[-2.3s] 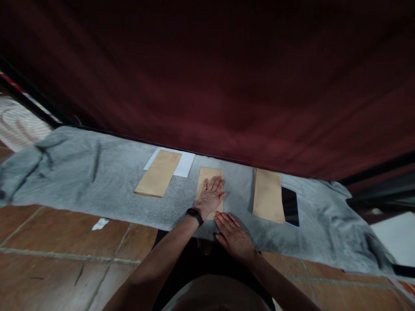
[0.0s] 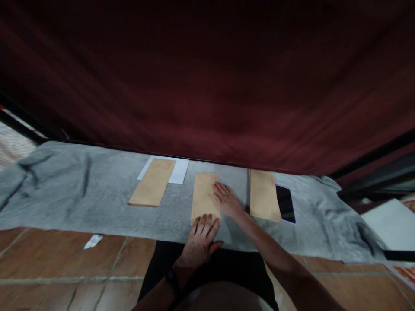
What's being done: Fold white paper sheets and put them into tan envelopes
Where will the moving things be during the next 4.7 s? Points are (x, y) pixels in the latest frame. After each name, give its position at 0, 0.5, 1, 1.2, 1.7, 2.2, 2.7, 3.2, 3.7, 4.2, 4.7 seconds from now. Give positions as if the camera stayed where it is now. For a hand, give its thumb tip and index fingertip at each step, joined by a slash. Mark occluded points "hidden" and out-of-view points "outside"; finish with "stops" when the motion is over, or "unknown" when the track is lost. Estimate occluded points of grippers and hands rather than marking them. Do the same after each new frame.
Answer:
left hand: (220, 242)/(220, 222) (221, 243)/(221, 223) (220, 246)/(219, 225) (220, 249)/(218, 225) (218, 249)/(215, 226) (207, 248)/(202, 225) (224, 233)/(221, 213) (219, 220)/(213, 202) (225, 199)/(219, 185) (225, 190)/(218, 178) (215, 191)/(206, 180)
right hand: (216, 197)/(212, 187) (218, 204)/(214, 193) (221, 233)/(215, 219) (220, 235)/(215, 221) (216, 244)/(213, 227) (217, 243)/(216, 226) (221, 241)/(216, 225) stops

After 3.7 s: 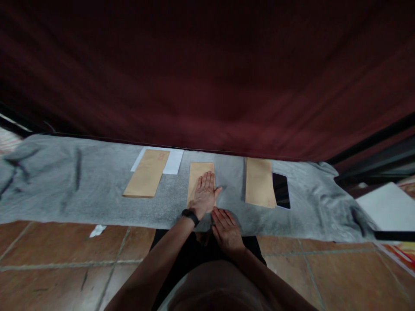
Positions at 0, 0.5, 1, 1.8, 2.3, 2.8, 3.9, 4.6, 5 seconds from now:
left hand: (220, 188)/(213, 174) (220, 180)/(213, 167) (210, 180)/(201, 169) (210, 230)/(209, 211) (214, 231)/(213, 211) (214, 232)/(214, 211) (218, 236)/(212, 213) (209, 236)/(202, 213) (209, 233)/(205, 212)
right hand: (215, 227)/(211, 214) (214, 227)/(210, 213) (214, 227)/(210, 214) (216, 226)/(210, 214) (210, 193)/(208, 183) (209, 185)/(209, 175) (216, 226)/(210, 213) (215, 227)/(211, 213) (212, 228)/(207, 214)

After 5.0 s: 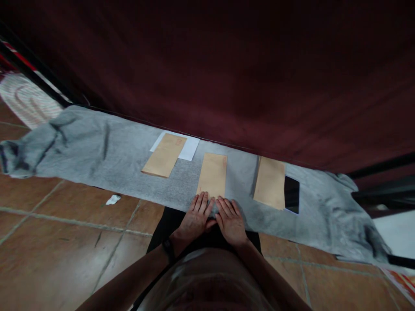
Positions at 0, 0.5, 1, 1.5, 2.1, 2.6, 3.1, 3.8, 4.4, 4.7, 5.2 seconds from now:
tan envelope: (213, 175) (213, 175) (213, 173) (223, 165) (216, 176) stops
left hand: (214, 220)/(213, 200) (214, 213)/(211, 197) (214, 199)/(216, 192) (211, 181)/(211, 186) (209, 200)/(210, 207) (222, 215)/(219, 195) (229, 184)/(228, 171) (226, 185)/(228, 174) (220, 218)/(220, 197) (217, 221)/(218, 200) (213, 220)/(214, 201)
right hand: (218, 215)/(215, 202) (225, 210)/(223, 199) (227, 202)/(222, 197) (229, 200)/(228, 187) (216, 216)/(214, 200) (220, 218)/(217, 201) (219, 217)/(218, 201) (220, 217)/(218, 200) (218, 219)/(218, 201) (219, 219)/(219, 202) (217, 219)/(216, 203)

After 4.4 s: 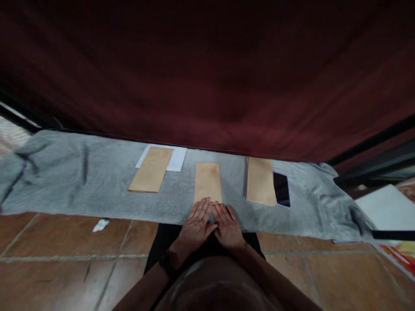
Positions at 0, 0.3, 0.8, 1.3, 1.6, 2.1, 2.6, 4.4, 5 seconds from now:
tan envelope: (207, 184) (207, 184) (207, 184) (207, 184) (207, 184) (207, 184) (207, 184) (208, 184) (217, 177)
left hand: (216, 225)/(214, 205) (213, 230)/(211, 208) (209, 229)/(208, 209) (218, 219)/(217, 202) (225, 199)/(222, 184) (227, 187)/(221, 174) (221, 217)/(218, 198) (201, 203)/(195, 193) (218, 204)/(216, 199)
right hand: (215, 227)/(212, 209) (216, 227)/(214, 209) (213, 227)/(210, 211) (220, 227)/(215, 213) (218, 225)/(215, 213) (219, 225)/(215, 211) (220, 227)/(215, 213) (212, 219)/(206, 208) (228, 201)/(226, 200)

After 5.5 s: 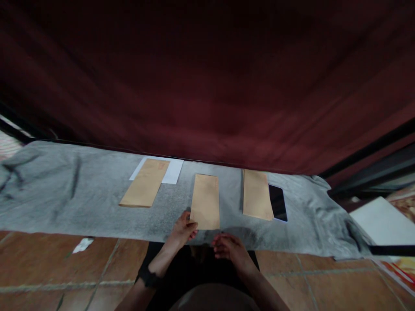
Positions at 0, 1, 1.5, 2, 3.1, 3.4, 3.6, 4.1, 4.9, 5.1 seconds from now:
left hand: (201, 222)/(195, 218) (218, 197)/(218, 184) (217, 203)/(219, 192) (216, 237)/(217, 216) (217, 251)/(220, 229) (217, 251)/(219, 230) (217, 251)/(219, 230) (215, 255)/(217, 232) (210, 259)/(210, 232) (209, 258)/(208, 230)
right hand: (222, 235)/(214, 240) (213, 246)/(207, 229) (213, 245)/(207, 229) (216, 243)/(209, 231) (213, 198)/(212, 189) (214, 202)/(213, 192) (217, 215)/(214, 204) (219, 242)/(213, 227) (217, 248)/(211, 232) (216, 248)/(210, 232)

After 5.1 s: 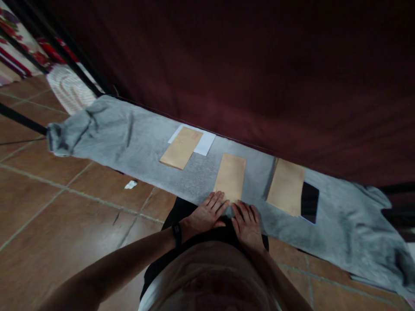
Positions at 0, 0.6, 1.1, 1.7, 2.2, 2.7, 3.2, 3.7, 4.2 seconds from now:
left hand: (226, 224)/(229, 202) (241, 195)/(241, 180) (251, 177)/(247, 163) (236, 210)/(241, 194) (227, 207)/(235, 200) (230, 197)/(236, 192) (229, 187)/(224, 188) (221, 197)/(217, 210) unknown
right hand: (234, 218)/(231, 204) (239, 216)/(235, 202) (236, 215)/(235, 202) (237, 215)/(235, 203) (243, 205)/(240, 196) (248, 195)/(242, 192) (234, 205)/(230, 192) (229, 213)/(227, 199) (229, 217)/(228, 201)

